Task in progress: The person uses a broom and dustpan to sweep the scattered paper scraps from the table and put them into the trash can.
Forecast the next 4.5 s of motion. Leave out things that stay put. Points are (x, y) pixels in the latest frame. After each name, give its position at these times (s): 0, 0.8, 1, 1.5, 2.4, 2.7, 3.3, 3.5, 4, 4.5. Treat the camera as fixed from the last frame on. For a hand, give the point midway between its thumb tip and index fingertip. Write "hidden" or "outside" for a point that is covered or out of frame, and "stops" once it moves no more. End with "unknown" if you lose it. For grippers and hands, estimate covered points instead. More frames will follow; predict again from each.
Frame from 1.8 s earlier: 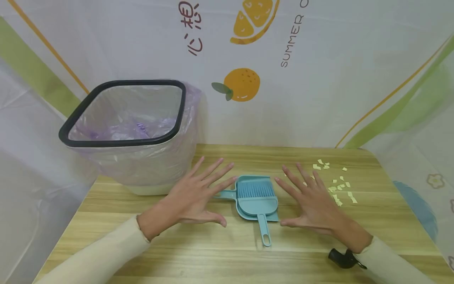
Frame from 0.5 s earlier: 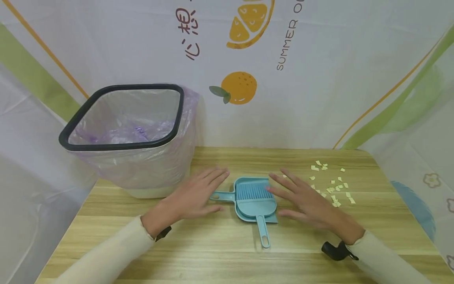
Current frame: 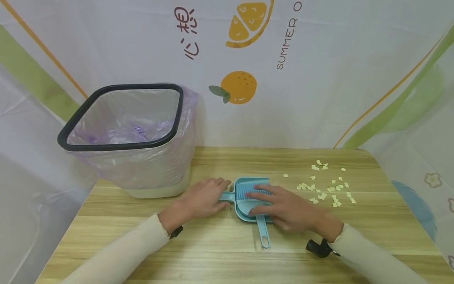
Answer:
light blue hand brush: (255, 204) (255, 202) (255, 202) (255, 198) (283, 179) (303, 170) (318, 165) (313, 164) (301, 166) (291, 176)
right hand: (258, 214) (253, 221) (253, 221) (258, 215) (284, 180) (303, 166) (316, 160) (310, 163) (302, 169) (296, 178)

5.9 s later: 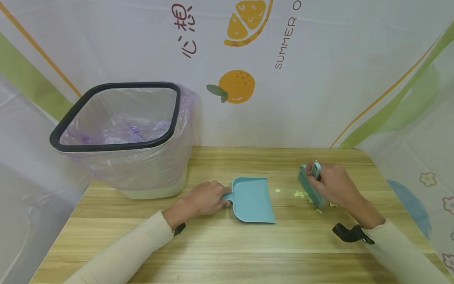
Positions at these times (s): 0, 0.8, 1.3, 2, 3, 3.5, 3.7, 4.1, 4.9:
light blue hand brush: (311, 183) (308, 182) (300, 183) (298, 181) (296, 181) (302, 183) (297, 183) (292, 183) (283, 184)
bunch of yellow paper scraps: (302, 195) (292, 193) (291, 194) (282, 193) (282, 193) (282, 194) (282, 194) (282, 193) (278, 194)
right hand: (305, 174) (302, 172) (293, 174) (295, 172) (294, 171) (297, 173) (291, 175) (283, 176) (275, 179)

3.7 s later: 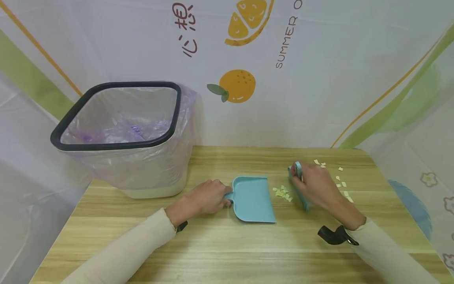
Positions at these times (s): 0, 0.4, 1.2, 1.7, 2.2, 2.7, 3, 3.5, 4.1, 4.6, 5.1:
light blue hand brush: (297, 183) (292, 183) (283, 184) (274, 185) (275, 183) (281, 190) (274, 189) (270, 188) (259, 188) (255, 188) (266, 187)
bunch of yellow paper scraps: (282, 193) (282, 193) (279, 194) (269, 196) (263, 197) (263, 196) (262, 196) (260, 195) (252, 198) (247, 199) (247, 200)
right hand: (291, 175) (283, 176) (276, 179) (269, 180) (272, 177) (276, 183) (270, 182) (266, 180) (254, 179) (251, 181) (262, 179)

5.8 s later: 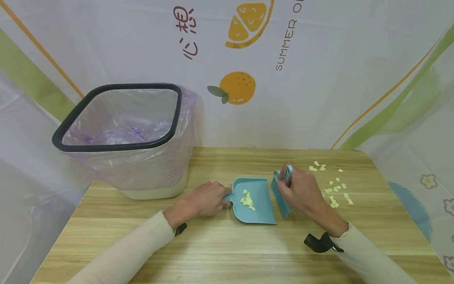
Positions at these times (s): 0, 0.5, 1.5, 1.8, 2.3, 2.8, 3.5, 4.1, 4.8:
light blue dustpan: (252, 201) (252, 201) (249, 195) (248, 193) (249, 189) (248, 186) (249, 184) (251, 178) (251, 170)
bunch of yellow paper scraps: (248, 201) (248, 201) (245, 196) (244, 194) (245, 190) (244, 187) (245, 185) (246, 179) (246, 171)
left hand: (227, 201) (227, 201) (223, 196) (223, 195) (222, 191) (222, 187) (223, 186) (223, 181) (221, 174)

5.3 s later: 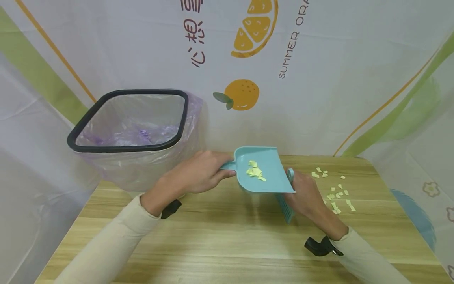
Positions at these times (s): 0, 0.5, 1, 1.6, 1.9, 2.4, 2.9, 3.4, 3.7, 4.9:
light blue dustpan: (260, 170) (268, 166) (256, 150) (215, 124) (195, 118) (160, 116) (133, 114) (130, 111) (138, 113) (140, 104)
bunch of yellow paper scraps: (255, 171) (262, 168) (250, 152) (212, 127) (192, 121) (159, 120) (133, 118) (129, 114) (142, 138) (141, 133)
left hand: (229, 173) (230, 169) (217, 152) (178, 133) (159, 125) (122, 126) (93, 120) (93, 118) (97, 118) (98, 110)

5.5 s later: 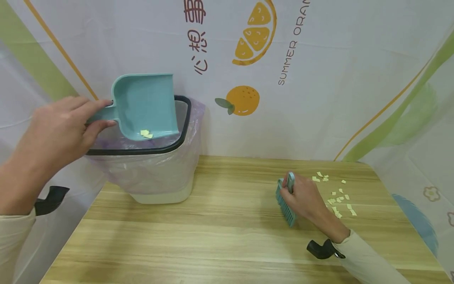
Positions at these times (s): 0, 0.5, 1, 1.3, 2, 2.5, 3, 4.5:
light blue dustpan: (145, 106) (144, 113) (138, 97) (147, 99) (189, 118) (219, 131) (243, 153) (252, 191)
left hand: (110, 112) (106, 117) (98, 109) (105, 113) (147, 128) (175, 141) (201, 159) (223, 191)

